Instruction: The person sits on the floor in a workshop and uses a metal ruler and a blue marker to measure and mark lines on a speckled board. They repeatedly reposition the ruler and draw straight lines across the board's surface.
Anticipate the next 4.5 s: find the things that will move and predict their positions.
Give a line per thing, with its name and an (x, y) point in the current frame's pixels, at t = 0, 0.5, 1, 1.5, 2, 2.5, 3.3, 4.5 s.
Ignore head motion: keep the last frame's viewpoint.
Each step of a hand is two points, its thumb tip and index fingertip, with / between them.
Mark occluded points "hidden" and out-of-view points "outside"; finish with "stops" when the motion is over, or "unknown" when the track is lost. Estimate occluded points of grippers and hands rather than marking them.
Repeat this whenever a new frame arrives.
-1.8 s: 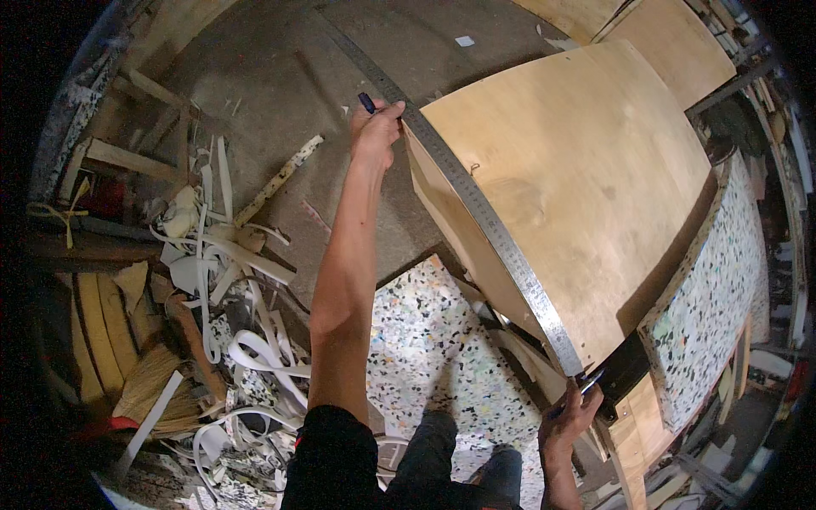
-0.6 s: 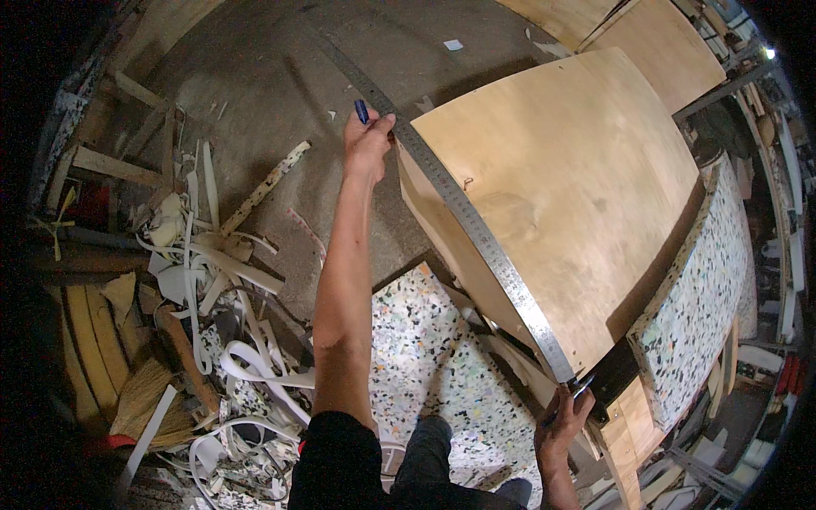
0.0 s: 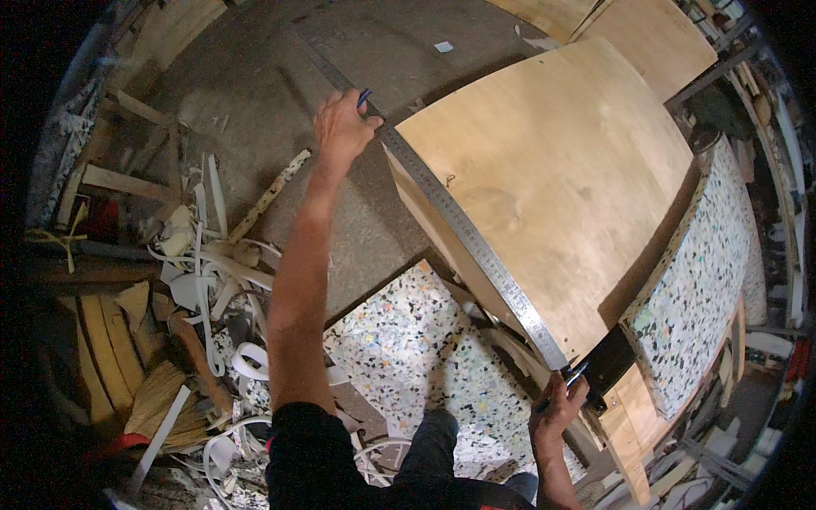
long metal ruler: (420, 173) (420, 179) (322, 209) (246, 422) (398, 419) (464, 448) (516, 437) (524, 414)
blue marker: (569, 381) (567, 380) (565, 373) (555, 442) (566, 508) (483, 475) (487, 476) (528, 492)
blue marker cap: (363, 97) (380, 95) (253, 139) (197, 442) (362, 449) (462, 480) (510, 453) (522, 421)
left hand: (375, 117)/(358, 111) (380, 125)/(378, 96) (263, 177)/(239, 159) (231, 447)/(196, 448) (380, 454)/(352, 451) (468, 482)/(448, 481) (509, 454)/(503, 456) (520, 430)/(513, 421)
right hand: (554, 385)/(558, 375) (551, 388)/(558, 370) (551, 374)/(558, 365) (535, 443)/(547, 437) (567, 504)/(579, 501) (489, 475)/(500, 469) (480, 478)/(493, 473) (534, 490)/(542, 490)

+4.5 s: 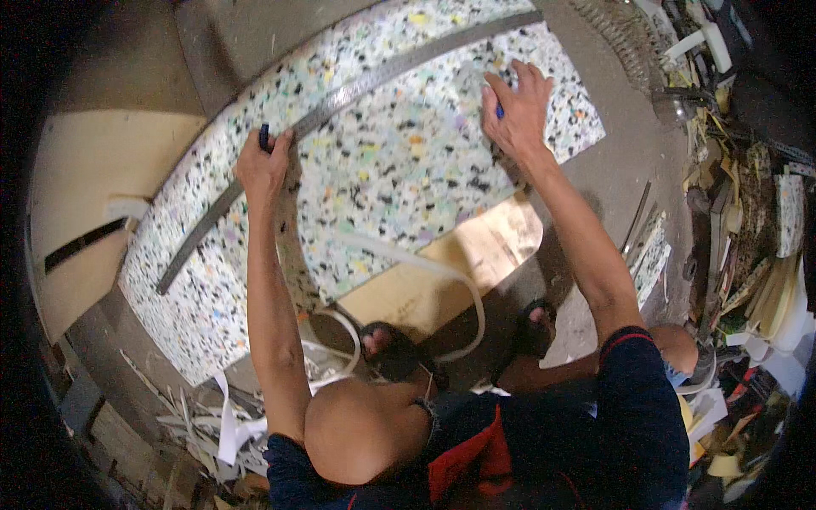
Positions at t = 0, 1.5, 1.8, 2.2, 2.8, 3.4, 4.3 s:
long metal ruler: (325, 110) (334, 103) (334, 103) (334, 103) (349, 103) (426, 170) (516, 37)
blue marker: (500, 105) (597, 167) (591, 166) (589, 163) (490, 228) (619, 163) (602, 176)
blue marker cap: (264, 136) (243, 328) (246, 341) (250, 285) (276, 161) (375, 169) (283, 351)
speckled foam board: (370, 166) (323, 190) (321, 189) (392, 151) (444, 123) (444, 123) (333, 186)
curved white foam strip: (472, 291) (472, 291) (472, 291) (472, 291) (526, 258) (592, 251) (592, 251)
left hand: (288, 134)/(270, 151) (244, 288)/(246, 312) (234, 303)/(238, 304) (206, 370)/(212, 366) (295, 160)/(272, 153) (409, 167)/(372, 177) (278, 315)/(280, 332)
right hand: (496, 87)/(499, 68) (599, 129)/(591, 133) (596, 136)/(590, 133) (583, 144)/(583, 143) (495, 229)/(495, 220) (604, 188)/(612, 129) (590, 177)/(597, 173)

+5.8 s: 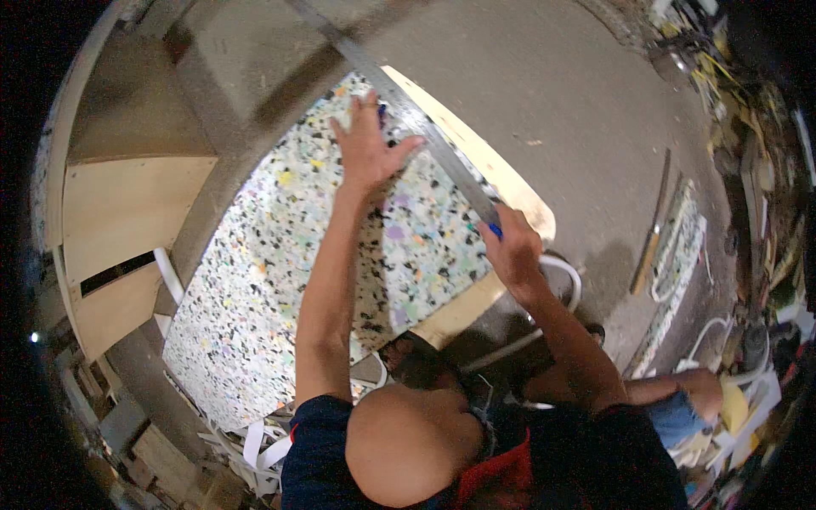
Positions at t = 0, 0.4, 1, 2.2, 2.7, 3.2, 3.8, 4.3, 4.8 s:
long metal ruler: (402, 105) (391, 97) (395, 104) (406, 109) (409, 110) (408, 130) (409, 129) (406, 114) (407, 114)
blue marker: (495, 231) (500, 234) (503, 241) (536, 290) stops
right hand: (479, 225)/(496, 203) (485, 231)/(500, 209) (487, 239)/(503, 212) (528, 296)/(531, 273) (529, 296)/(533, 265) (527, 290)/(533, 266) (524, 291)/(531, 265) (528, 288)/(527, 270) (529, 290)/(530, 273)

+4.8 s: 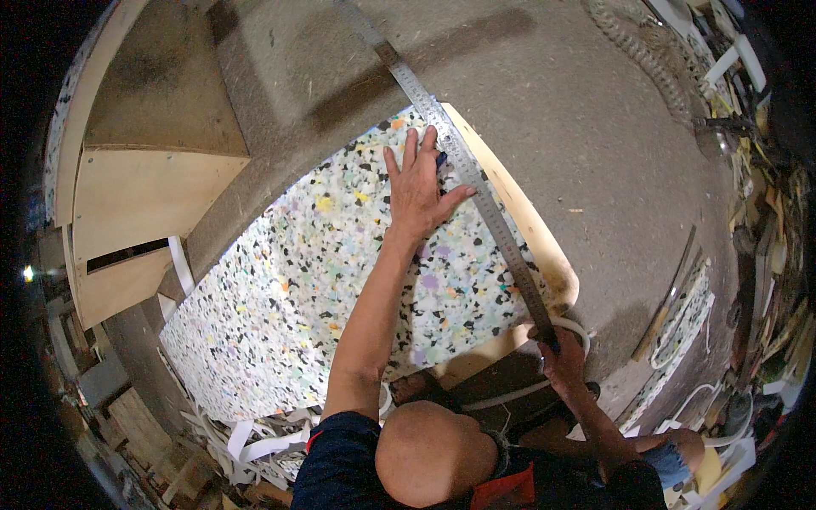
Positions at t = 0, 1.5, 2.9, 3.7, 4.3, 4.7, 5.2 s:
long metal ruler: (453, 148) (475, 193) (473, 190) (472, 180) (477, 199) stops
left hand: (472, 192)/(431, 135) (460, 177)/(422, 119) (464, 185)/(429, 125) (475, 192)/(434, 131) (466, 185)/(428, 126) (465, 182)/(428, 121) (464, 180)/(427, 119)

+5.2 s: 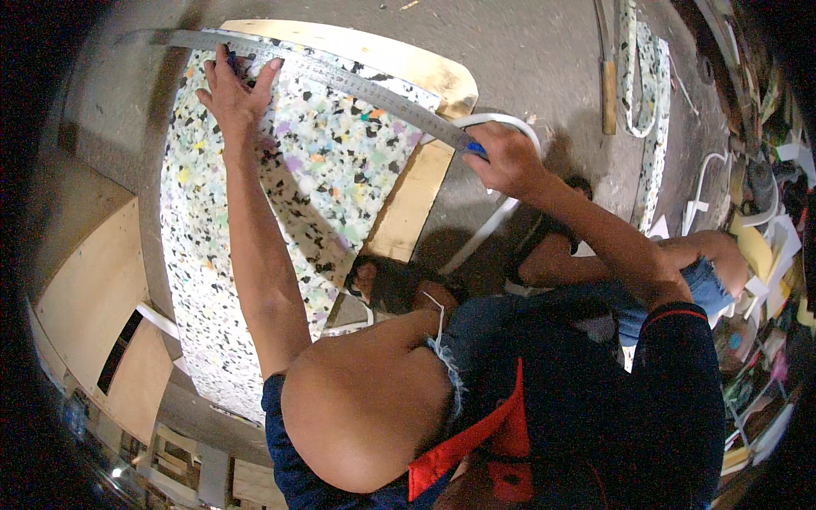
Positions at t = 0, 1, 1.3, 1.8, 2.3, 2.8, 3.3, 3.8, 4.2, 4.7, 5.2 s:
long metal ruler: (293, 61) (263, 51) (268, 51) (269, 52) (272, 53) (294, 62) (314, 70) (312, 71) (310, 71) (307, 64) (296, 62)
blue marker: (477, 149) (349, 85) (351, 81) (351, 82) (368, 82) (525, 155) (515, 174) (514, 175) (514, 173) (411, 14) (244, 16)
blue marker cap: (235, 64) (254, 63) (256, 62) (257, 64) (258, 61) (259, 61) (243, 62) (242, 60) (242, 59) (256, 59) (263, 58)
left hand: (281, 62)/(219, 48) (289, 61)/(245, 62) (289, 62)/(251, 64) (290, 64)/(252, 65) (293, 64)/(242, 54) (310, 72)/(232, 51) (300, 69)/(224, 49) (301, 69)/(224, 49) (302, 69)/(223, 49) (309, 68)/(243, 59) (313, 70)/(256, 66)
right hand: (468, 160)/(471, 134) (337, 96)/(338, 62) (338, 87)/(341, 62) (341, 88)/(340, 63) (357, 92)/(356, 61) (506, 165)/(508, 132) (506, 187)/(512, 159) (506, 186)/(515, 164) (509, 187)/(515, 165) (390, 28)/(387, 27) (245, 22)/(239, 13)

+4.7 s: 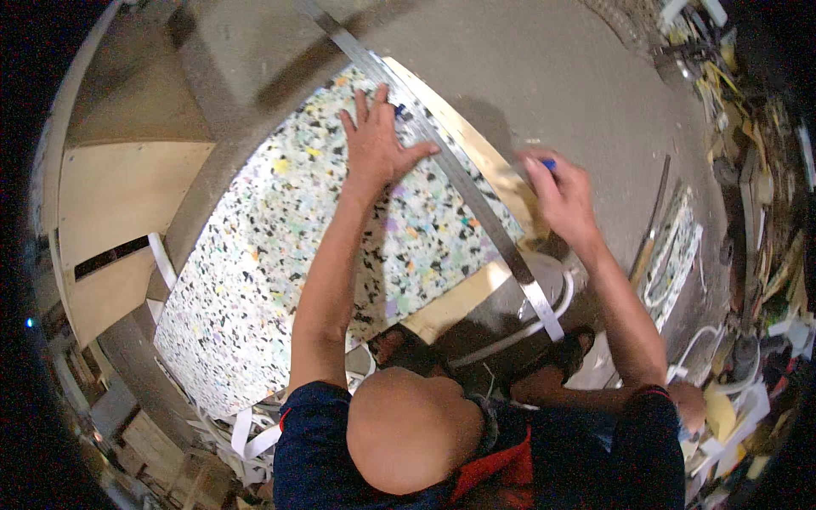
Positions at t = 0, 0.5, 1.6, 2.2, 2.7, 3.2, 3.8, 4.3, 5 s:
blue marker: (543, 163) (408, 65) (524, 231) (495, 166) (371, 24) (450, 117) (548, 247) (530, 217) (388, 23)
left hand: (437, 149)/(387, 102) (440, 153)/(395, 117) (432, 147)/(388, 86) (434, 154)/(389, 94) (440, 154)/(396, 121) (434, 152)/(390, 93) (430, 148)/(381, 85) (433, 151)/(382, 88) (437, 155)/(397, 115)
right hand: (525, 167)/(521, 161) (407, 71)/(405, 58) (527, 240)/(515, 221) (486, 175)/(499, 177) (364, 24)/(374, 25) (453, 131)/(445, 116) (543, 256)/(538, 241) (521, 224)/(529, 224) (380, 27)/(389, 32)

